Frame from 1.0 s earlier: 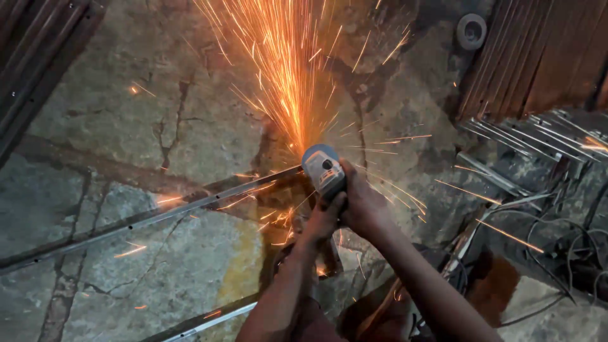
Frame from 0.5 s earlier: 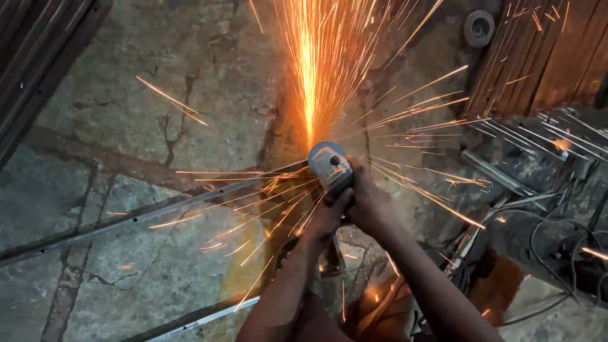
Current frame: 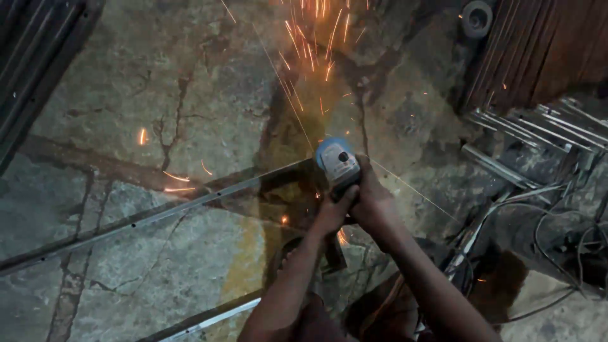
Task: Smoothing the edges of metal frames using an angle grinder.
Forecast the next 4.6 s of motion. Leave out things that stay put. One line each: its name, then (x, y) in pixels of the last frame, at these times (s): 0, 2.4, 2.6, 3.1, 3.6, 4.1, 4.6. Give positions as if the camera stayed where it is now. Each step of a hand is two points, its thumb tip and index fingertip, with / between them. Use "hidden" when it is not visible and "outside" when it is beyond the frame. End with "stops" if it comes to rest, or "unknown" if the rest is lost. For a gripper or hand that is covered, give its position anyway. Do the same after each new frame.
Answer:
angle grinder with blue disc: (341, 170) (345, 178) (329, 172) (337, 178) (331, 176) (239, 203) (239, 199)
left hand: (354, 189)/(352, 180) (325, 188)/(320, 177) (342, 193)/(340, 186) (346, 197)/(351, 192) (343, 198)/(347, 192) (259, 221)/(262, 213) (259, 215)/(266, 207)
right hand: (348, 199)/(357, 154) (356, 186)/(350, 172) (334, 203)/(349, 164) (338, 207)/(350, 168) (334, 206)/(343, 164) (261, 226)/(261, 183) (265, 224)/(261, 179)

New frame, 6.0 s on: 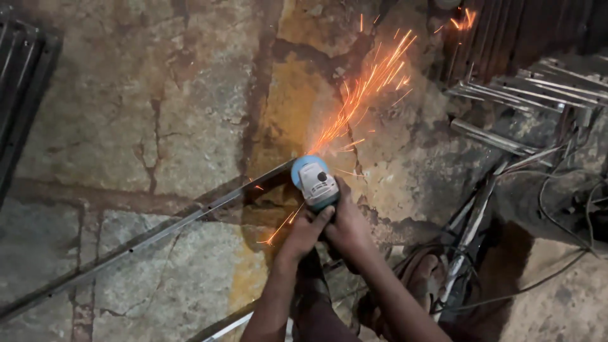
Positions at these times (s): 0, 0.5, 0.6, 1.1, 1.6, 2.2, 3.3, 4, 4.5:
angle grinder with blue disc: (318, 188) (308, 179) (310, 174) (310, 175) (306, 175) (383, 177) outside (402, 260) (275, 236)
rectangular metal frame: (166, 290) (166, 290) (166, 290) (166, 290) (166, 290) (166, 290) (143, 330) (150, 312) (153, 309)
left hand: (330, 209)/(332, 203) (321, 202)/(325, 210) (321, 198)/(328, 205) (323, 197)/(331, 202) (324, 197)/(331, 197) (237, 288)/(232, 276) (262, 301)/(254, 289) outside outside
right hand: (318, 215)/(342, 177) (320, 207)/(333, 165) (321, 204)/(332, 162) (311, 207)/(326, 160) (312, 208)/(325, 159) (373, 194)/(392, 155) (593, 324)/outside (390, 285)/(417, 239) (276, 251)/(275, 208)

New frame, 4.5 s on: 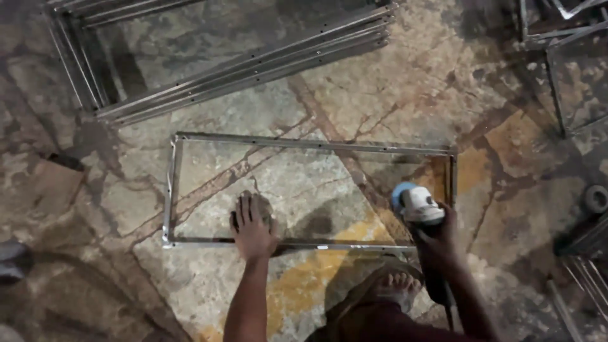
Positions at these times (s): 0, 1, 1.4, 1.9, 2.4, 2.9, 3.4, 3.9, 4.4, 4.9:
angle grinder with blue disc: (424, 217) (347, 154) (340, 149) (441, 179) outside outside outside outside outside outside
rectangular metal frame: (309, 195) (309, 191) (306, 194) (305, 184) (312, 167) (348, 181) (359, 181) (372, 181) (362, 179) (386, 196)
left hand: (275, 219)/(253, 195) (277, 215)/(258, 192) (279, 215)/(259, 196) (285, 211)/(268, 188) (292, 199)/(274, 178) (296, 233)/(287, 213) unknown
right hand: (416, 226)/(441, 202) (336, 166)/(359, 141) (331, 162)/(355, 138) (428, 199)/(456, 174) outside outside outside outside outside outside

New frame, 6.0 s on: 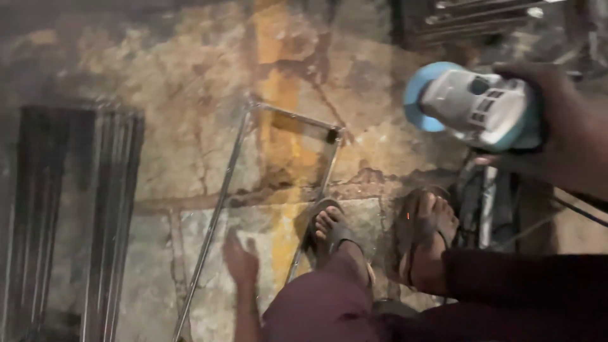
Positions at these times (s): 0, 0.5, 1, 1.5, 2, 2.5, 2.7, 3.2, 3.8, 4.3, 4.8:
angle grinder with blue disc: (485, 109) (467, 129) (449, 148) (344, 145) (342, 151) (334, 152) (333, 151) (336, 154) (335, 151) stops
rectangular metal frame: (255, 233) (243, 227) (227, 242) (213, 215) stops
left hand: (253, 240)/(234, 232) (281, 264)/(271, 258) (275, 248)/(270, 247) (356, 185)/(362, 186) (360, 164)/(370, 167) (349, 164)/(362, 165) (347, 163)/(360, 163) (352, 166)/(365, 165) (350, 164)/(365, 163) (353, 163)/(365, 164) (356, 162)/(368, 163)

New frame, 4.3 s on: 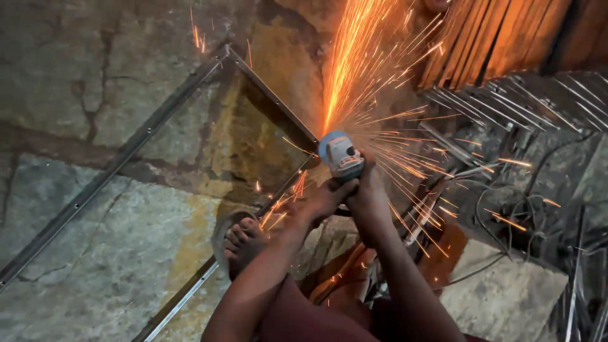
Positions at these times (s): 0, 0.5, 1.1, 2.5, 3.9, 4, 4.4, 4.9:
angle grinder with blue disc: (344, 160) (346, 160) (348, 160) (358, 161) (351, 164) stops
right hand: (341, 187)/(361, 151) (344, 188)/(365, 151) (360, 172)/(363, 151) (360, 189)/(386, 155) (344, 188)/(374, 155) stops

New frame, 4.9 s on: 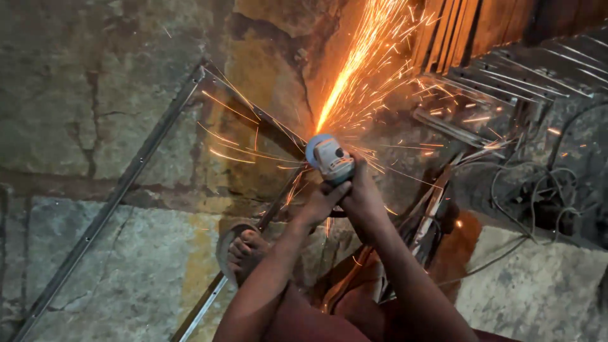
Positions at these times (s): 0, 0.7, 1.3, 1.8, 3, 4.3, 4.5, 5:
angle grinder with blue disc: (333, 162) (334, 160) (338, 167) (345, 170) (348, 170) (293, 130) (303, 135) (311, 137)
left hand: (348, 185)/(353, 187) (347, 184)/(349, 184) (353, 187)/(357, 188) (360, 191)/(362, 194) (361, 192)/(363, 195) (309, 153)/(316, 145) (315, 153)/(326, 150) (329, 159)/(336, 158)
right hand: (330, 185)/(352, 151) (327, 186)/(347, 152) (333, 190)/(347, 158) (333, 193)/(356, 160) (345, 194)/(357, 159) (299, 158)/(318, 112) (300, 161)/(319, 116) (302, 165)/(327, 121)

